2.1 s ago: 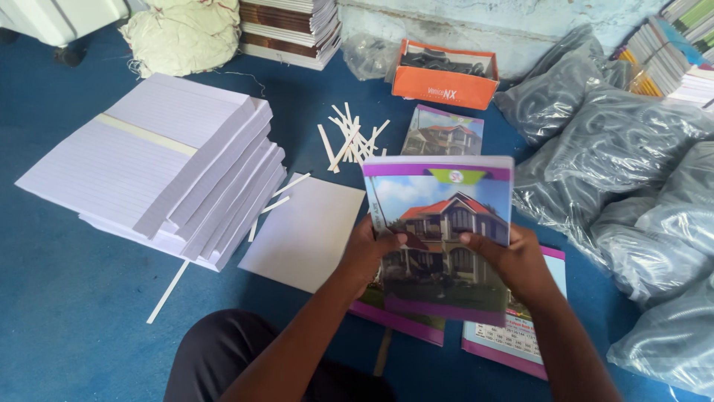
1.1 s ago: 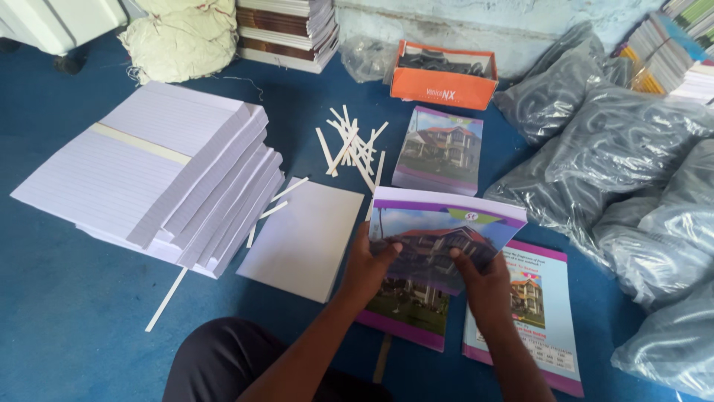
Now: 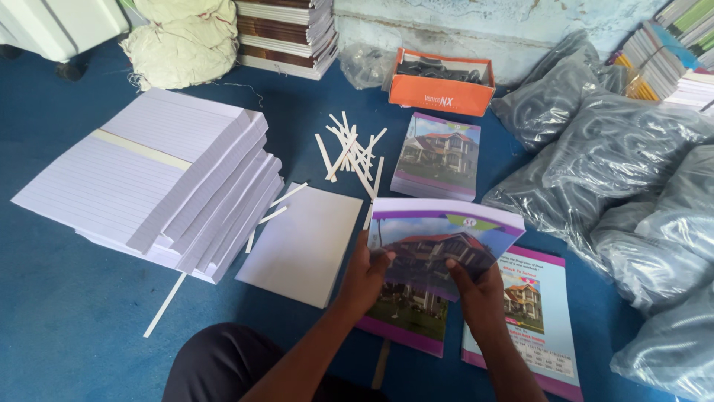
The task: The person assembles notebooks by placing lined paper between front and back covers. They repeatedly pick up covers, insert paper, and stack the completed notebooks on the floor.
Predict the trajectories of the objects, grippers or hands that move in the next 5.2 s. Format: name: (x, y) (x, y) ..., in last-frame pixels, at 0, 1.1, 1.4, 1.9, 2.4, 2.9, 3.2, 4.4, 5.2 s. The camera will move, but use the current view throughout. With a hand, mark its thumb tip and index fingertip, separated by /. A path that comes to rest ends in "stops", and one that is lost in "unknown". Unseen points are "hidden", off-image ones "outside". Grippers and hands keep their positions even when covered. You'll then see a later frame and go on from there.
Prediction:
notebook with purple house-picture cover: (437, 247) (435, 244) (434, 244) (435, 240) (443, 200) (454, 161) (460, 138) (445, 146) (446, 143)
left hand: (393, 252)/(385, 231) (390, 252)/(370, 221) (389, 251)/(376, 230) (389, 248)/(381, 240) (405, 195)/(398, 193) (424, 148)/(419, 153) (433, 127)/(424, 133) (424, 134)/(416, 137) (426, 134)/(417, 135)
right hand: (450, 262)/(462, 247) (460, 269)/(460, 249) (461, 271)/(462, 254) (461, 273)/(464, 264) (475, 229)/(472, 229) (492, 169)/(489, 171) (494, 148)/(492, 152) (470, 153)/(471, 159) (470, 153)/(480, 157)

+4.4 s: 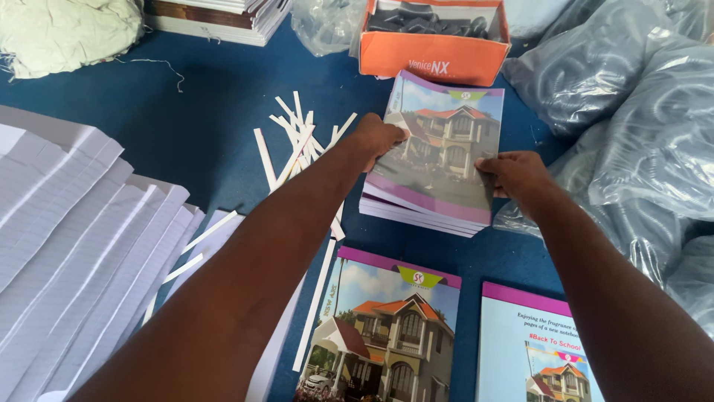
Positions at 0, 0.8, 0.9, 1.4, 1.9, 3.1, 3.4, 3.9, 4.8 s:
left hand: (408, 133)/(397, 135) (411, 132)/(399, 131) (410, 132)/(398, 130) (410, 121)/(402, 131) (396, 132)/(391, 136) (411, 124)/(392, 133) (405, 120)/(389, 137) (406, 119)/(394, 130) (378, 132)/(371, 155)
right hand: (479, 161)/(480, 166) (479, 163)/(494, 168) (478, 162)/(494, 168) (480, 167)/(495, 171) (479, 168)/(494, 171) (502, 105)/(474, 158) (497, 99)/(465, 146) (493, 102)/(465, 138) (525, 148)/(502, 192)

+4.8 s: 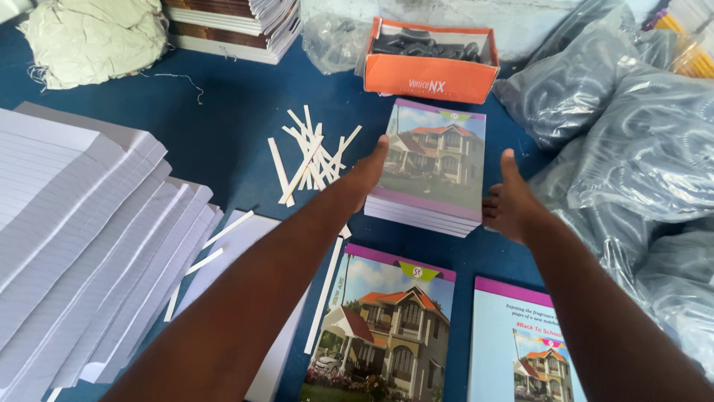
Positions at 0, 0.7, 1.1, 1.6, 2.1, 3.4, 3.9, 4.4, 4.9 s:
left hand: (383, 139)/(375, 161) (383, 138)/(374, 162) (379, 151)/(366, 175) (371, 203)/(379, 219) (325, 278)/(335, 273) outside outside/(319, 392) (148, 350)/(100, 296) (87, 336)/(22, 289)
right hand: (510, 152)/(492, 194) (505, 153)/(493, 196) (519, 172)/(509, 205) (529, 230)/(518, 237) (540, 315)/(512, 300) outside/(424, 396) outside/(413, 401) stops

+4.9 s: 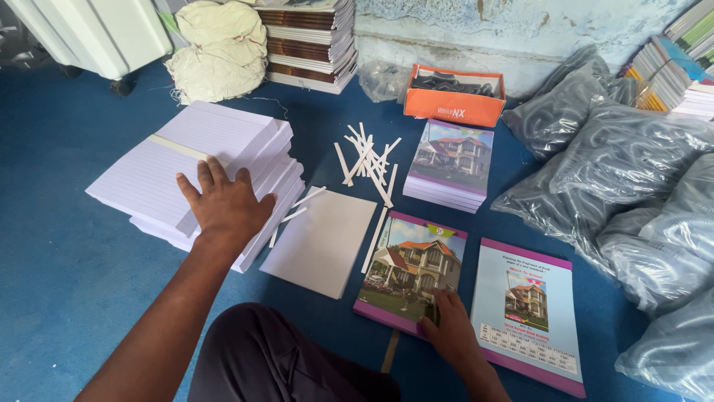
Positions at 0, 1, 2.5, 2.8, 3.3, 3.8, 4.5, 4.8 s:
white paper strip: (185, 151) (349, 175) (367, 236) stops
left hand: (272, 200)/(241, 176) (343, 246)/(338, 199) (352, 302)/(353, 289) (362, 300)/(356, 290) (363, 304)/(361, 284) (364, 306)/(363, 287) (358, 274)/(353, 263) (312, 219)/(310, 209)
right hand: (423, 320)/(435, 287) (423, 320)/(434, 287) (427, 312)/(439, 285) (442, 310)/(463, 296) (433, 323)/(456, 306) (430, 324)/(457, 310) (438, 307)/(459, 286) (426, 307)/(437, 281)

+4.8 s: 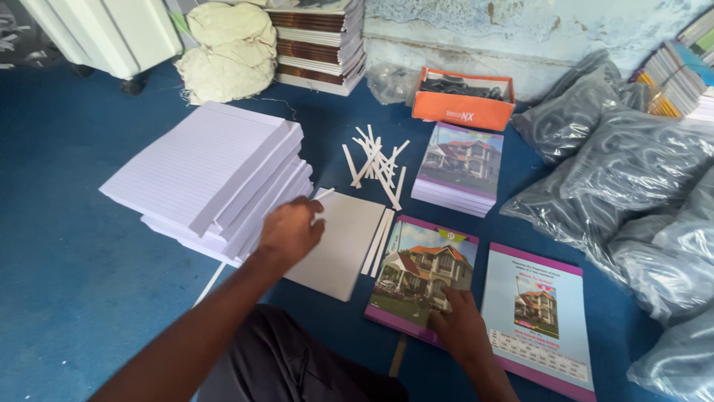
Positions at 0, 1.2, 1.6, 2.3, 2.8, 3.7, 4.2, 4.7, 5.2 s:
bundle of lined paper: (199, 163) (201, 161) (202, 162) (200, 160) (201, 159) (193, 154) (193, 155) (203, 161) (212, 155)
left hand: (321, 222)/(319, 212) (241, 186)/(218, 173) (238, 185)/(221, 169) (231, 178)/(218, 169) (237, 184)/(223, 171) (232, 183)/(216, 174) (233, 180)/(218, 174) (205, 156)/(212, 157) (175, 146)/(179, 144)
right hand: (434, 312)/(445, 286) (428, 321)/(438, 292) (427, 322)/(438, 292) (427, 323)/(439, 291) (421, 303)/(435, 278) (271, 138)/(262, 158) (251, 134)/(251, 155) (228, 152)/(240, 158) (234, 153)/(242, 146)

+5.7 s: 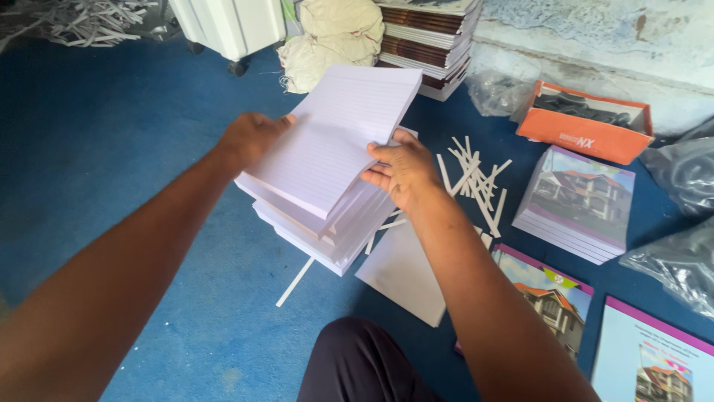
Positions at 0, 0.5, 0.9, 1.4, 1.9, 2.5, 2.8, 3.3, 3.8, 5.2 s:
bundle of lined paper: (337, 138) (435, 165) (522, 243) (535, 324) (519, 326) (515, 329) (515, 327) (515, 325) (511, 304) (525, 305)
front cover with house picture: (540, 313) (540, 313) (540, 313) (540, 313) (540, 313) (540, 313) (540, 313) (540, 313) (540, 313) (661, 331)
left hand: (293, 120)/(274, 137) (382, 153)/(379, 158) (467, 219)/(467, 223) (484, 299)/(488, 284) (485, 304)/(468, 309) (485, 322)/(472, 298) (487, 324)/(476, 296) (485, 323)/(480, 295) (480, 310)/(472, 280) (494, 310)/(483, 280)
right hand: (371, 144)/(374, 131) (489, 184)/(488, 168) (582, 274)/(580, 253) (591, 352)/(600, 336) (573, 347)/(581, 333) (563, 348)/(571, 335) (566, 357)/(571, 346) (574, 381)/(569, 360) (562, 375)/(585, 397) (696, 381)/(705, 373)

